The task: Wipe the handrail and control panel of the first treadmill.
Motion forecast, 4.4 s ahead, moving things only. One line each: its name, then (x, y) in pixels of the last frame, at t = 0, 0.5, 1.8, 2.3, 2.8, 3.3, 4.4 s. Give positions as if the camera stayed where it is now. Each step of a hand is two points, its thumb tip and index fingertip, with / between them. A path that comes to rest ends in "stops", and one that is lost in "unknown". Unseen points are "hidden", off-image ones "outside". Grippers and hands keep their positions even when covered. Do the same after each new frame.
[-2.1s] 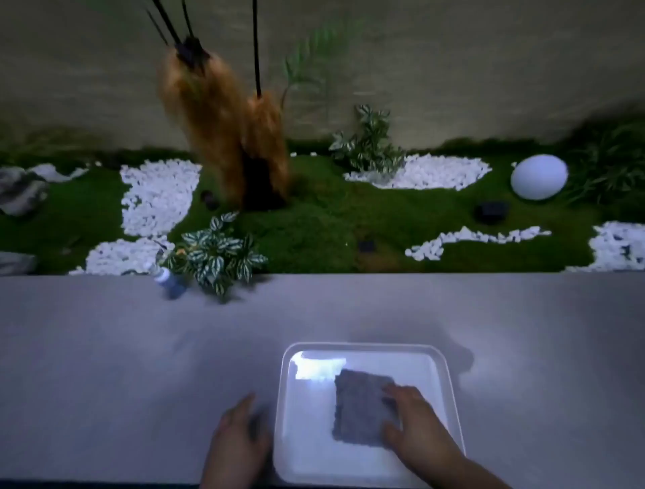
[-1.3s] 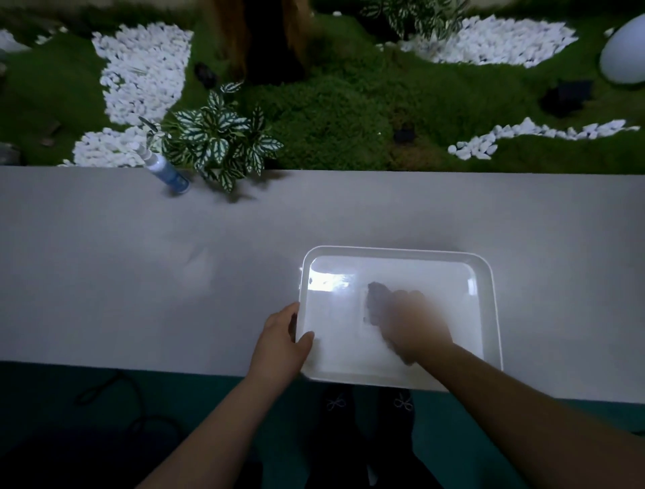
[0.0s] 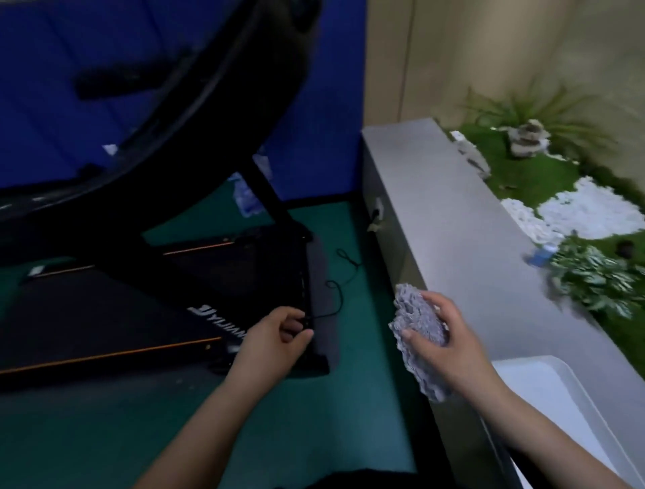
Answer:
gray cleaning cloth: (418, 338) (165, 339) outside outside outside outside outside
left hand: (310, 330)/(305, 315) (88, 357)/(81, 338) outside outside outside outside outside
right hand: (402, 331)/(415, 297) (151, 335)/(163, 297) outside outside outside outside outside

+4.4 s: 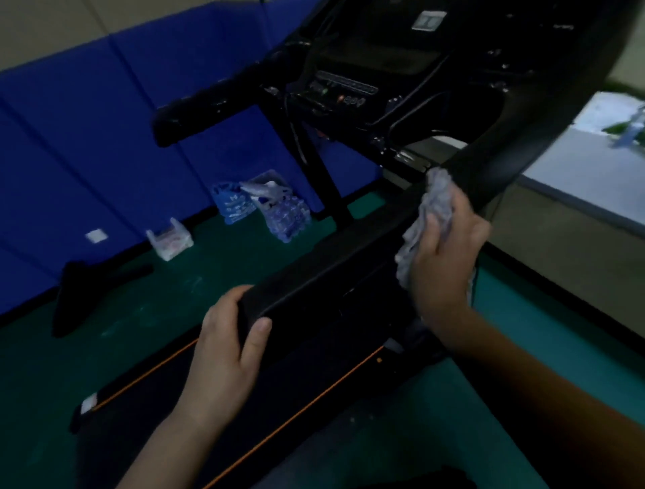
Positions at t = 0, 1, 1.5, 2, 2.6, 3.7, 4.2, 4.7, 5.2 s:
gray cleaning cloth: (425, 224) (364, 288) (365, 272) (428, 208) (432, 191) (401, 209) (304, 277) (307, 266) (240, 245)
left hand: (266, 316)/(260, 287) (255, 330)/(263, 284) (263, 326)/(264, 283) (308, 300)/(291, 262) (317, 296)/(299, 265) (292, 305)/(300, 263) (258, 338)/(289, 265) (274, 334)/(289, 269) (216, 225)/(232, 206)
right hand: (432, 215)/(451, 185) (370, 283)/(394, 265) (376, 269)/(392, 239) (444, 200)/(457, 170) (443, 179)/(443, 159) (399, 212)/(401, 202) (298, 279)/(306, 256) (306, 262)/(311, 246) (250, 255)/(258, 212)

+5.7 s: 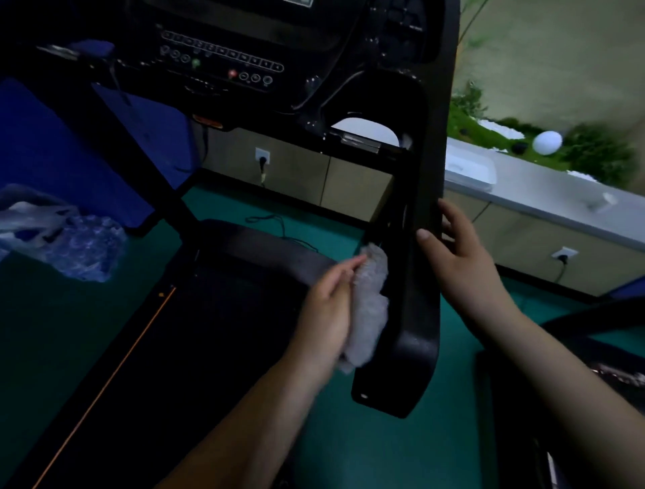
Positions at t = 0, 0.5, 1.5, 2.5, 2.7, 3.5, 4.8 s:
gray cleaning cloth: (368, 305) (368, 259) (400, 190) (341, 367) (370, 377) (372, 363) (370, 282)
left hand: (357, 267)/(372, 257) (373, 262)/(372, 242) (396, 202)/(399, 184) (320, 354)/(335, 330) (397, 398)/(353, 352) (357, 340)/(360, 315) (375, 264)/(380, 241)
right hand: (415, 228)/(432, 197) (425, 234)/(417, 205) (424, 225)/(430, 201) (421, 283)/(429, 244) (419, 283)/(418, 242) (420, 284)/(417, 244) (400, 226)/(412, 220)

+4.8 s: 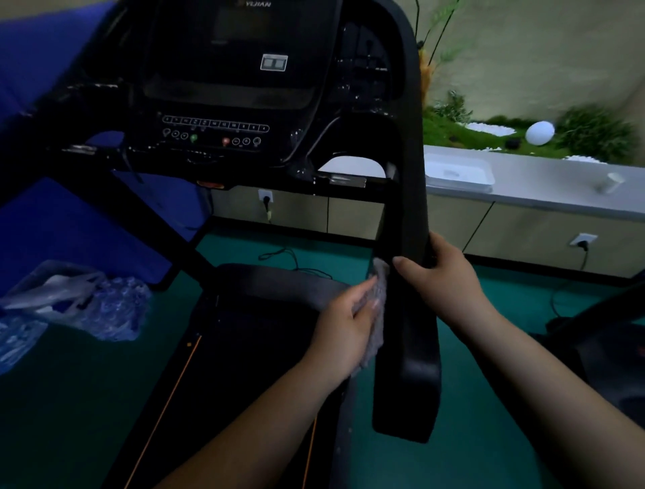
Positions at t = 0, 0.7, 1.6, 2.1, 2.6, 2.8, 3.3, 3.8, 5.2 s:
gray cleaning cloth: (374, 313) (216, 217) (375, 167) (380, 170) (381, 169) (356, 169) (337, 171) (305, 115) (364, 97)
left hand: (374, 296)/(376, 272) (223, 195)/(235, 188) (366, 185)/(374, 172) (371, 201)/(385, 174) (367, 198)/(381, 180) (329, 196)/(353, 175) (315, 193)/(339, 176) (306, 148)/(304, 118) (353, 127)/(366, 97)
right hand: (390, 258)/(403, 248) (377, 236)/(402, 202) (392, 184)/(415, 153) (393, 186)/(416, 154) (392, 186)/(415, 154) (392, 184)/(416, 152) (392, 185)/(415, 154) (392, 181)/(417, 147) (394, 166)/(420, 136)

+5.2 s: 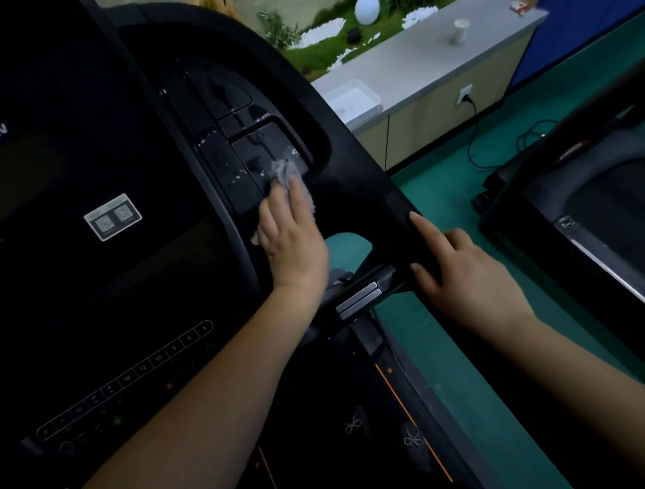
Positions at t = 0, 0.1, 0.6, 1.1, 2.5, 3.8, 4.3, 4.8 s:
gray cleaning cloth: (286, 181) (332, 161) (305, 177) (293, 188) (320, 303) (378, 370) (374, 337) (376, 326)
left hand: (302, 226)/(289, 180) (336, 210)/(336, 164) (314, 226)/(308, 176) (288, 245)/(291, 194) (336, 339)/(316, 290) (390, 367)/(370, 349) (372, 329)/(368, 334) (376, 327)/(365, 329)
right hand: (413, 263)/(417, 209) (412, 263)/(417, 209) (414, 262)/(433, 228) (415, 262)/(435, 229) (428, 274)/(446, 236) stops

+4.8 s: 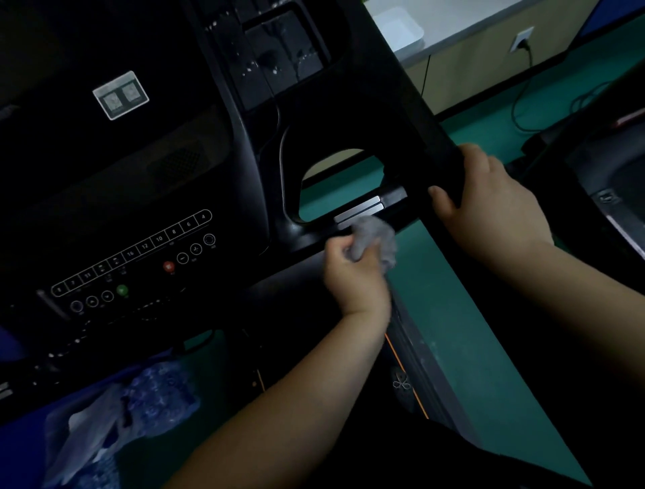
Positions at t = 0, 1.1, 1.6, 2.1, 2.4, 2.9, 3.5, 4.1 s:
gray cleaning cloth: (373, 240) (339, 219) (336, 167) (199, 50) outside outside outside outside
left hand: (373, 242)/(361, 241) (337, 241)/(334, 202) (325, 171)/(327, 139) (214, 70)/(191, 29) outside outside (244, 23)/outside outside
right hand: (433, 185)/(462, 147) (432, 186)/(461, 149) (406, 159)/(436, 110) (333, 32)/outside (337, 33)/outside (337, 32)/outside stops

